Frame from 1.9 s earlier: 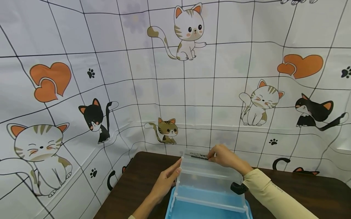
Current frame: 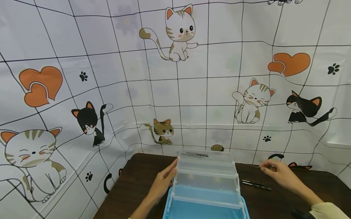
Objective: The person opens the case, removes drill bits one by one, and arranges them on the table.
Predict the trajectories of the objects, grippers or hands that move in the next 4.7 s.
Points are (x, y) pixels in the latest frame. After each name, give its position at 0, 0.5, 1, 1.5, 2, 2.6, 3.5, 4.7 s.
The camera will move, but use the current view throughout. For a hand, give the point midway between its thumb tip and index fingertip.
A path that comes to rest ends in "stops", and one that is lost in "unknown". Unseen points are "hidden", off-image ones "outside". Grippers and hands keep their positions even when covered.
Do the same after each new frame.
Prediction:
dark medium drill bit: (252, 165) (253, 183) stops
right hand: (256, 167) (259, 183) (258, 186) (258, 188) (259, 188) (252, 175) (210, 154) (196, 157)

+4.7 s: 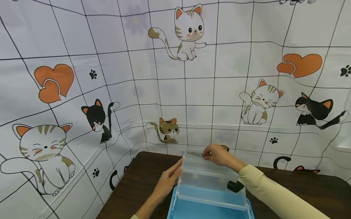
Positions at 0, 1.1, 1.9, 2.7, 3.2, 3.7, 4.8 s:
thin silver drill bit: (196, 153) (205, 153) (248, 157) (258, 187) stops
right hand: (201, 157) (213, 153) (255, 159) (264, 189) (266, 193) (265, 193) (247, 162)

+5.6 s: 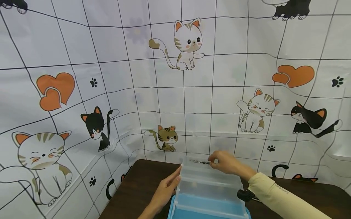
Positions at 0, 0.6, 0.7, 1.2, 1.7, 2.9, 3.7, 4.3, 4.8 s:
small dark drill bit: (204, 163) (205, 164) (204, 166) (206, 165) (211, 163) (256, 198) stops
right hand: (207, 162) (207, 165) (207, 165) (210, 166) (216, 162) (262, 200) (262, 204) (261, 193) (214, 165)

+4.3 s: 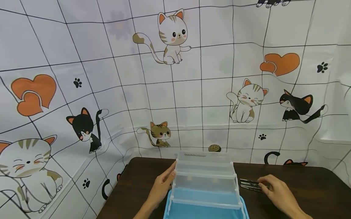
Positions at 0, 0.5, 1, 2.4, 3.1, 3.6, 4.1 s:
light silver drill bit: (195, 155) (195, 155) (195, 156) (205, 152) (259, 169) (254, 189) (253, 190)
right hand: (253, 181) (207, 158) (200, 155) (211, 154) (265, 172) (262, 192) (258, 193)

